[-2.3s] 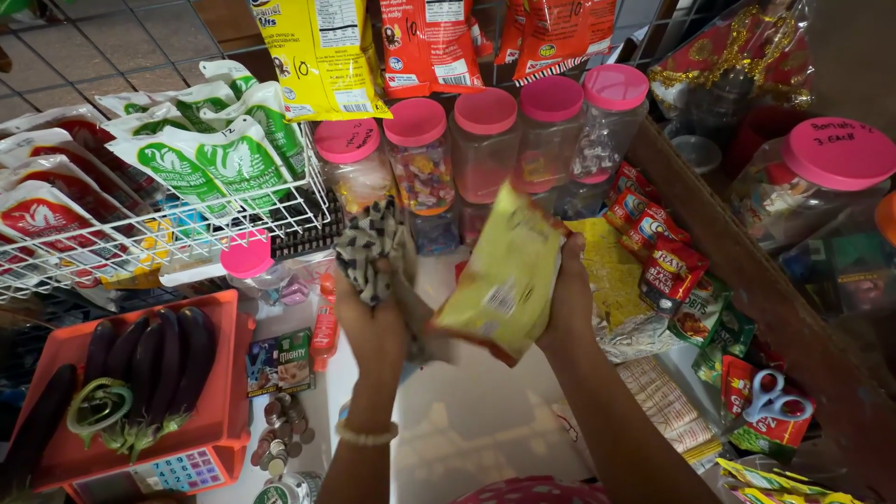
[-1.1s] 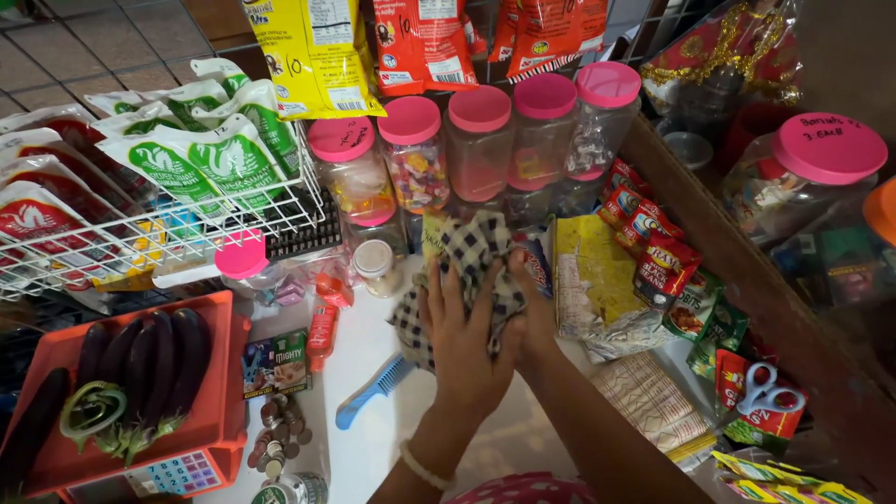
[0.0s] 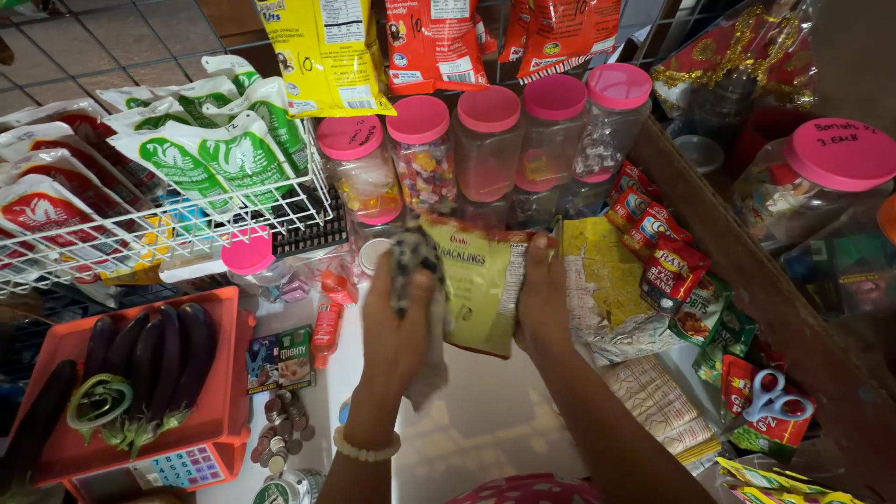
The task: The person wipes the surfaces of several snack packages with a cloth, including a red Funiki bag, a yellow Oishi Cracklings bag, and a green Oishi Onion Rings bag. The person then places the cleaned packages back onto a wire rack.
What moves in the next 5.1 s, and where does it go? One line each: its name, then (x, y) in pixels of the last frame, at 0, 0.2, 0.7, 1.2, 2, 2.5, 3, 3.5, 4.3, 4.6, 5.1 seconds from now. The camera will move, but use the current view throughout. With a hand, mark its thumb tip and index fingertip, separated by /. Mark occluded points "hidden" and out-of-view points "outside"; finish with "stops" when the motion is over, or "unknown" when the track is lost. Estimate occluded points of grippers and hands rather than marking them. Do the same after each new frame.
black and white checkered cloth: (417, 287) (433, 316) (444, 294) (436, 308) (413, 273) (461, 293) (453, 277) (396, 274) (439, 256) (443, 277) (450, 283)
yellow Oishi Cracklings bag: (479, 284) (500, 277) (487, 238) (433, 254) (473, 302) (489, 240) (449, 228) (488, 280) (473, 292) (438, 237) (433, 245)
left hand: (431, 279)/(409, 255) (467, 319)/(452, 293) (470, 346)/(471, 282) (512, 323)/(475, 288) (424, 270)/(415, 256) (513, 338)/(503, 286) (504, 313)/(474, 267) (394, 273)/(387, 262) (462, 279)/(413, 231) (482, 302)/(453, 256) (496, 303)/(468, 271)
right hand: (546, 238)/(517, 243) (569, 230)/(525, 229) (516, 242)/(502, 211) (519, 271)/(474, 254) (523, 258)/(503, 261) (559, 242)/(513, 233) (524, 244)/(496, 237) (551, 239)/(519, 235) (500, 252)/(470, 241) (502, 254)/(471, 252) (502, 268)/(471, 262)

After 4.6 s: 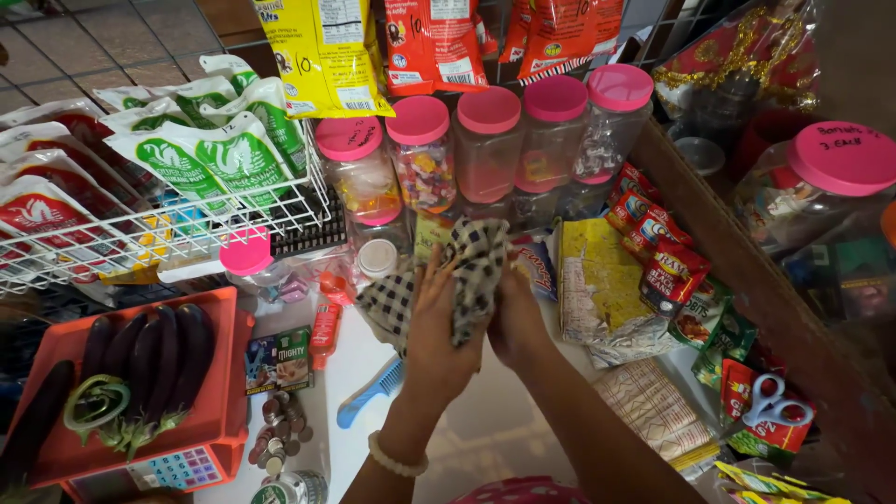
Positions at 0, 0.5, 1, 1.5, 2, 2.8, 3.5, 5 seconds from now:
black and white checkered cloth: (441, 280) (448, 286) (413, 285) (398, 281) (457, 274) (416, 281) (405, 313) (433, 261)
yellow Oishi Cracklings bag: (437, 238) (431, 247) (438, 243) (466, 297) (467, 234) (476, 254) (466, 290) (470, 308)
left hand: (480, 305)/(451, 260) (494, 307)/(466, 274) (467, 294)/(429, 269) (420, 265)/(417, 266) (488, 312)/(454, 272) (446, 308)/(409, 271) (422, 289)/(417, 272) (445, 274)/(433, 256)
right hand: (501, 256)/(469, 254) (501, 270)/(470, 264) (484, 266)/(451, 259) (466, 280)/(468, 246) (506, 254)/(499, 228) (541, 245)/(500, 231) (515, 241)/(498, 243) (504, 271)/(461, 264)

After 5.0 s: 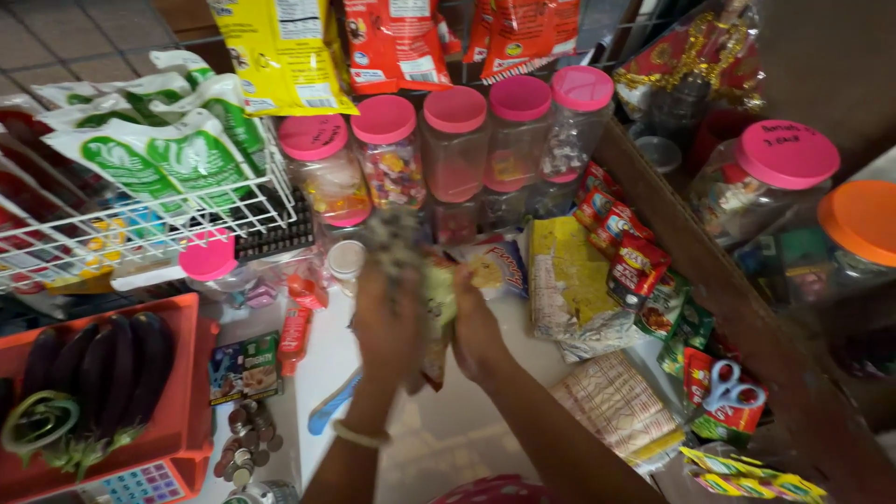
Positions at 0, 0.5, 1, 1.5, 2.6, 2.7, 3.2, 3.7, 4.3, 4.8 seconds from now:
black and white checkered cloth: (398, 259) (373, 258) (369, 317) (384, 281) (378, 304) (384, 316) (396, 270) (387, 274) (357, 300) (364, 299)
yellow Oishi Cracklings bag: (438, 305) (427, 315) (421, 281) (438, 282) (435, 298) (446, 294) (450, 246) (424, 256) (444, 284) (413, 281)
left hand: (410, 271)/(398, 254) (385, 270)/(376, 263) (403, 299)/(387, 282) (409, 293)/(382, 273) (377, 255)/(388, 271) (388, 266)/(376, 270) (438, 297)/(411, 255) (440, 294)/(417, 258) (332, 275)/(339, 266) (398, 295)/(385, 279)
right hand: (470, 268)/(429, 262) (463, 271)/(428, 275) (456, 258)/(470, 235) (462, 274)/(445, 258) (485, 260)/(456, 256) (502, 251)/(464, 248) (504, 247)/(464, 233) (466, 272)/(435, 258) (509, 244)/(471, 236) (442, 262)/(458, 232)

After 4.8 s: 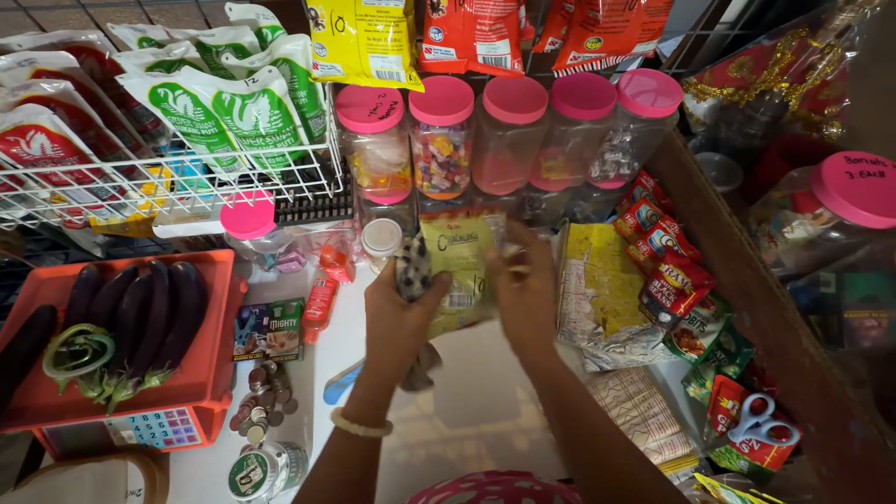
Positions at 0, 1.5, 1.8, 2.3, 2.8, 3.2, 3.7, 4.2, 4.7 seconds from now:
black and white checkered cloth: (413, 280) (434, 244) (424, 264) (420, 275) (402, 252) (418, 361) (419, 262) (414, 244) (427, 258)
yellow Oishi Cracklings bag: (462, 269) (479, 305) (485, 288) (497, 277) (471, 298) (471, 288) (459, 283) (450, 304) (444, 257)
left hand: (449, 281)/(435, 263) (446, 261)/(429, 237) (457, 301)/(431, 266) (443, 312)/(412, 272) (431, 260)/(423, 237) (449, 296)/(438, 270) (435, 269)/(413, 232) (426, 253)/(422, 232) (458, 279)/(445, 239)
right hand: (494, 255)/(512, 226) (522, 264)/(480, 259) (549, 253)/(499, 241) (564, 254)/(525, 233) (533, 261)/(490, 253) (526, 245)/(530, 227) (484, 267)/(469, 250) (492, 259)/(451, 243) (492, 258)/(464, 250)

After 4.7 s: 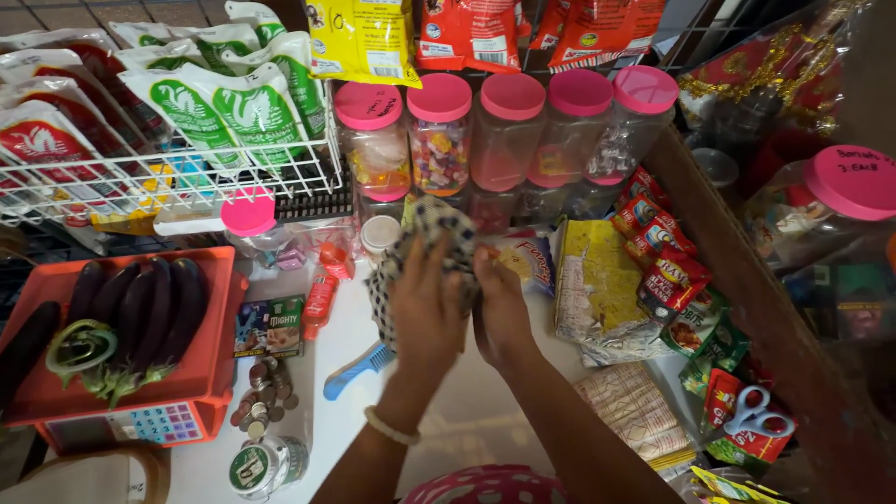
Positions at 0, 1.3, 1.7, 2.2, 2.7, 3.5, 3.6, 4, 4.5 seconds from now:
black and white checkered cloth: (424, 252) (418, 246) (404, 223) (408, 279) (398, 373) (411, 291) (412, 322) (408, 277) (442, 362)
yellow Oishi Cracklings bag: (441, 252) (475, 251) (459, 292) (480, 247) (468, 279) (455, 248) (442, 252) (460, 283) (476, 273)
left hand: (454, 272)/(442, 233) (471, 273)/(454, 241) (437, 247)/(417, 213) (397, 263)/(380, 231) (450, 295)/(447, 267) (477, 301)/(466, 256) (498, 318)/(491, 274) (435, 251)/(423, 215) (421, 250)/(419, 228)
right hand: (489, 252)/(461, 245) (528, 247)/(493, 229) (504, 259)/(465, 233) (559, 236)/(524, 219) (538, 225)/(507, 222) (501, 256)/(468, 233) (509, 251)/(468, 236) (502, 263)/(463, 247) (543, 242)/(496, 227)

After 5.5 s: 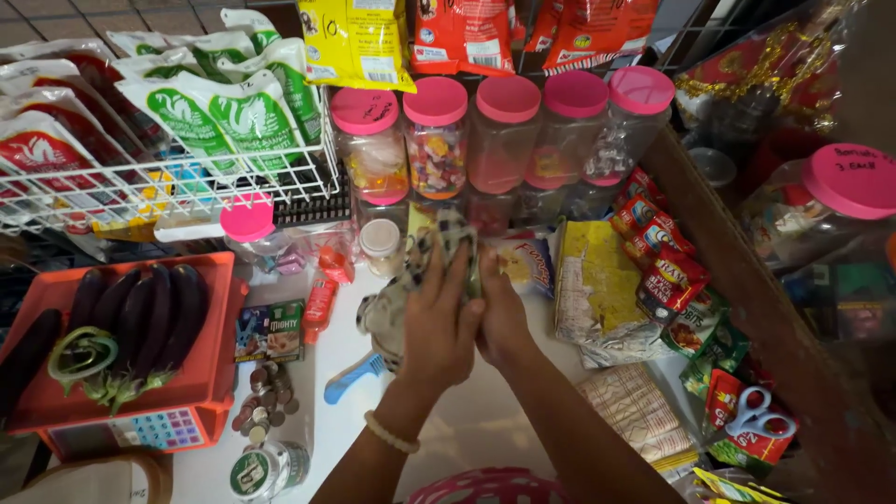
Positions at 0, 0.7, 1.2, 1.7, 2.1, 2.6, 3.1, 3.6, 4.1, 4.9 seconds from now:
black and white checkered cloth: (417, 280) (387, 313) (420, 343) (402, 334) (409, 314) (411, 311) (422, 279) (406, 309) (415, 392) (429, 319)
yellow Oishi Cracklings bag: (431, 231) (440, 230) (447, 264) (451, 262) (451, 265) (445, 270) (449, 242) (444, 253) (456, 307) (463, 255)
left hand: (474, 307)/(460, 252) (462, 306)/(470, 267) (407, 276)/(404, 255) (390, 276)/(383, 258) (405, 266)/(401, 246) (397, 262)/(392, 241) (482, 293)/(474, 256) (503, 335)/(492, 276) (437, 284)/(432, 259) (522, 328)/(514, 277)
right hand: (494, 253)/(459, 246) (468, 258)/(452, 243) (464, 274)/(449, 263) (476, 265)/(474, 261) (463, 231)/(477, 225) (448, 253)/(457, 247) (491, 246)/(461, 237) (511, 263)/(467, 254) (514, 244)/(491, 230) (539, 261)/(487, 250)

